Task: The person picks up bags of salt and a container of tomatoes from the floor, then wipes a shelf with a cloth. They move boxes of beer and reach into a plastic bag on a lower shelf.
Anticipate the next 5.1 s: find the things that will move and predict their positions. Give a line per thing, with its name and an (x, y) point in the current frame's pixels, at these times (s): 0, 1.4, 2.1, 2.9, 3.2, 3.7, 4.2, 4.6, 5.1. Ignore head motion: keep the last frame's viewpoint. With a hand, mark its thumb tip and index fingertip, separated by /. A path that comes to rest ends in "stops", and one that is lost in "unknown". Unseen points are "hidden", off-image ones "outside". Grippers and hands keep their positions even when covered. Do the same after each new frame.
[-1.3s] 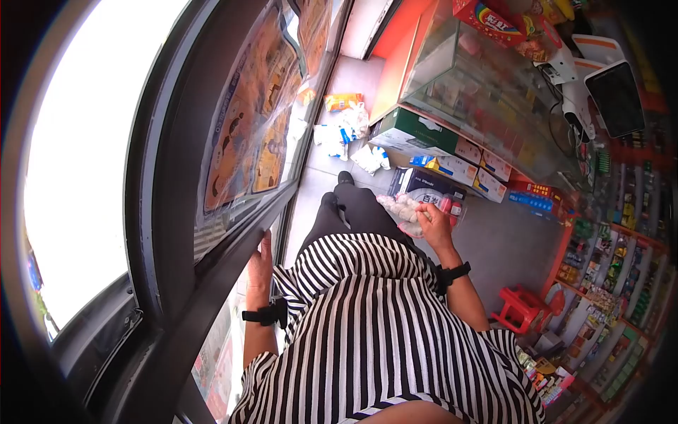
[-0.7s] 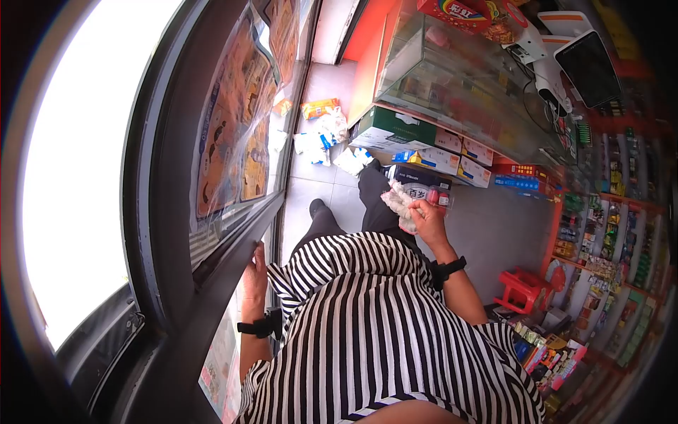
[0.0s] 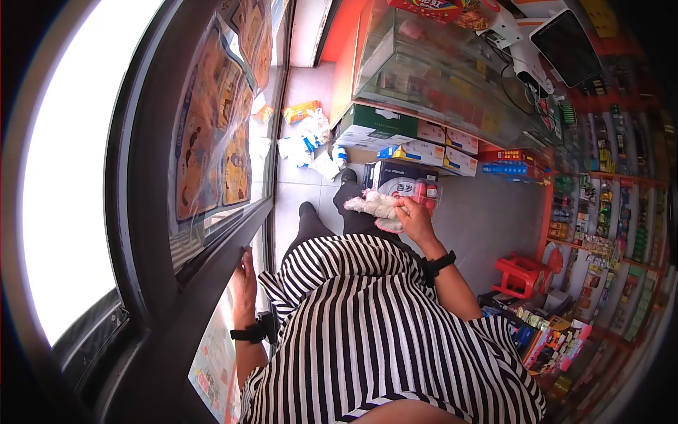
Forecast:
white cloth with pink edge: (379, 207) (392, 201) (397, 198) (429, 187) (435, 185) (426, 159) (360, 172) (340, 193) (342, 199)
left hand: (248, 249)/(243, 243) (245, 253)/(243, 249) (244, 249)/(245, 251) (240, 249)/(244, 255) (240, 249)/(243, 254) (286, 206)/(283, 211) (300, 152)/(298, 155) (301, 171)/(300, 175) (316, 162)/(310, 161)
right hand: (397, 209)/(397, 206) (410, 202)/(410, 200) (417, 198)/(417, 196) (439, 184)/(438, 183) (444, 182)/(443, 181) (437, 159)/(434, 150) (384, 179)/(380, 177) (358, 202)/(353, 197) (355, 213)/(349, 206)

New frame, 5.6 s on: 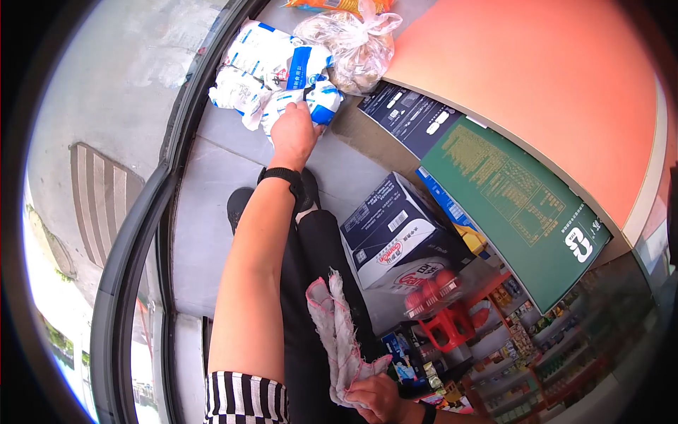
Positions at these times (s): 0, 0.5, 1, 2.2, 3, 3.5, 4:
white and blue salt bag: (316, 104) (345, 151) (348, 134) hidden hidden hidden hidden
white and blue salt bag: (275, 112) (275, 112) (285, 119) (350, 131) stops
white and blue salt bag: (238, 93) (238, 93) (238, 93) (242, 93) (220, 113) (247, 135) (238, 129)
left hand: (319, 128)/(303, 111) (339, 160)/(343, 159) (286, 132)/(267, 130) (251, 118)/(249, 129) (227, 133)/(218, 120) (240, 147)/(246, 154) (231, 139)/(229, 135)

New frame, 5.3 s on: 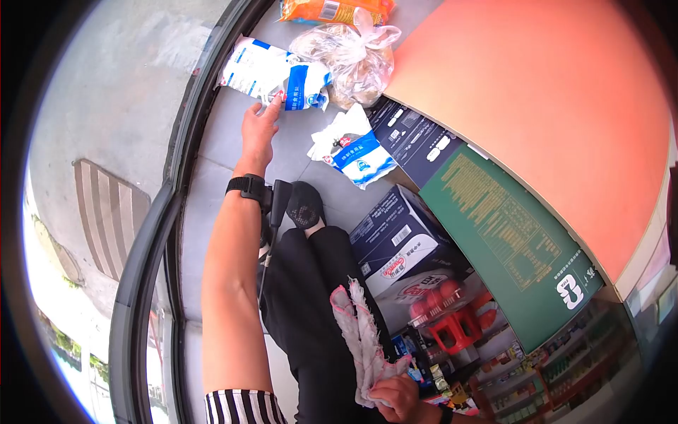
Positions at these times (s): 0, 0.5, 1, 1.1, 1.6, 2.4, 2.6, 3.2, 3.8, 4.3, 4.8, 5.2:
white cloth with pink edge: (361, 343) (359, 341) (359, 339) (357, 339) (351, 335) stops
white and blue salt bag: (298, 86) (293, 106) (302, 116) (302, 110) (315, 111) (301, 120) (300, 112) (292, 127) stops
left hand: (278, 96)/(267, 104) (288, 118)/(288, 124) (283, 140)/(282, 141) (306, 124)/(312, 111) (307, 104)/(307, 85) (290, 99)/(294, 101) (297, 87)/(299, 87) (280, 134)/(280, 142) (272, 109)/(273, 95) (288, 103)/(288, 103) (290, 107)/(287, 103) (302, 105)/(296, 104)

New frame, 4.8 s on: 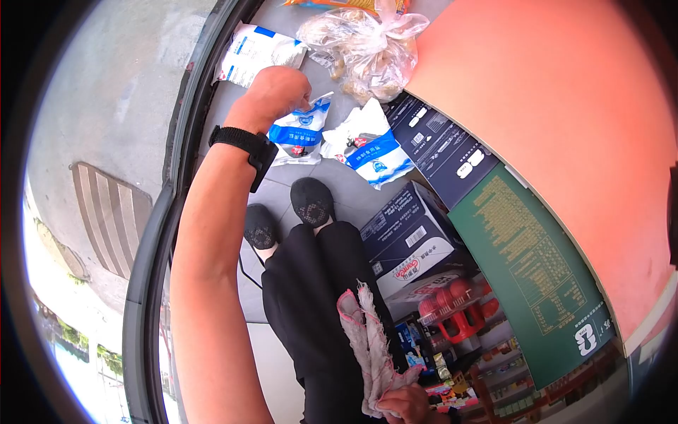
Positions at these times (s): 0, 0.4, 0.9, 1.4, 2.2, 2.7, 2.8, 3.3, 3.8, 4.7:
white cloth with pink edge: (369, 350) (369, 351) (387, 282) (327, 220) (313, 195) (311, 196) (309, 196) (314, 197) (325, 202) (325, 208)
white and blue salt bag: (299, 132) (303, 131) (307, 141) (319, 166) (301, 138) (307, 128) (309, 125) (301, 116) stops
white and blue salt bag: (261, 54) (261, 54) (261, 54) (261, 54) (261, 54) (261, 54) (261, 54) (260, 60) (234, 80) (232, 121)
left hand: (301, 106)/(297, 100) (314, 102)/(307, 101) (307, 115)/(304, 113) (294, 171)/(303, 170) (290, 123)/(292, 109) (286, 125)/(277, 121) (288, 122)/(281, 119) (255, 78)/(254, 88) (233, 85)/(230, 80) (230, 136)/(198, 127)
right hand: (386, 409)/(385, 405) (387, 409)/(384, 404) (440, 326)/(431, 316) (355, 237)/(354, 208) (338, 190)/(339, 169) (328, 205)/(326, 189) (331, 206)/(326, 192) (341, 213)/(337, 201) (351, 227)/(346, 215) (347, 233)/(341, 221)

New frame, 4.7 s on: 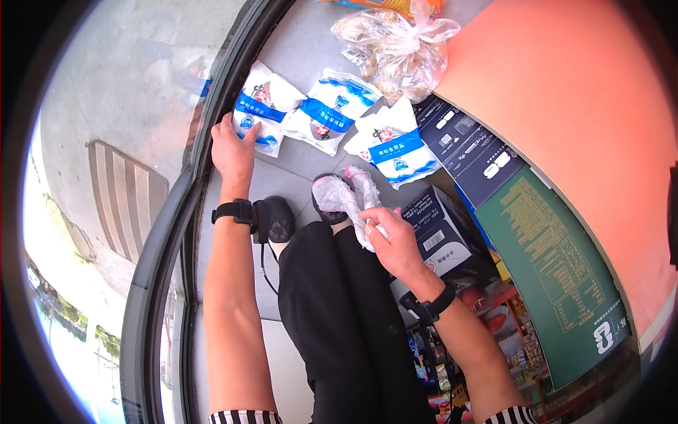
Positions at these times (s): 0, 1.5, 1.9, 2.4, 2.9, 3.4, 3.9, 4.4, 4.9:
white cloth with pink edge: (350, 201) (355, 215) (364, 211) (373, 222) (404, 218) (409, 256) (398, 336) (400, 408) outside
white and blue salt bag: (261, 109) (320, 112) (341, 114) (335, 115) stops
orange snack packet: (383, 4) (383, 4) (383, 4) (383, 4) outside outside stops
left hand: (257, 124)/(225, 113) (318, 121)/(309, 102) (332, 125)/(323, 106) (330, 47)/(307, 16) (381, 17)/(380, 4) (333, 108)/(334, 96) (273, 329)/(275, 301) (255, 408)/(261, 407) unknown
right hand: (370, 229)/(365, 216) (353, 253)/(355, 234) (359, 250)/(361, 233) (370, 261)/(371, 244) (399, 245)/(400, 230) (399, 289)/(405, 273) (401, 365)/(409, 348) (416, 416)/(417, 409) outside

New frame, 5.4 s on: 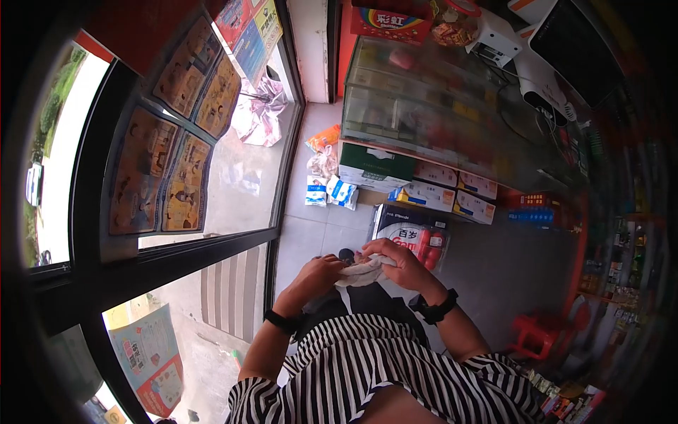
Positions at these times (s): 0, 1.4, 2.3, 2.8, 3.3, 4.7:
white cloth with pink edge: (361, 272) (381, 340) (406, 378) (395, 385) (431, 372) (408, 360)
left hand: (340, 278)/(347, 270) (262, 273)/(263, 268) (296, 260)/(305, 253) (342, 263)/(345, 257) (417, 266)/(416, 260) (423, 252)/(420, 250)
right hand: (384, 266)/(366, 253) (384, 348)/(389, 346) (415, 386)/(416, 379) (392, 392)/(399, 385) (434, 374)/(429, 378) (413, 370)/(412, 372)

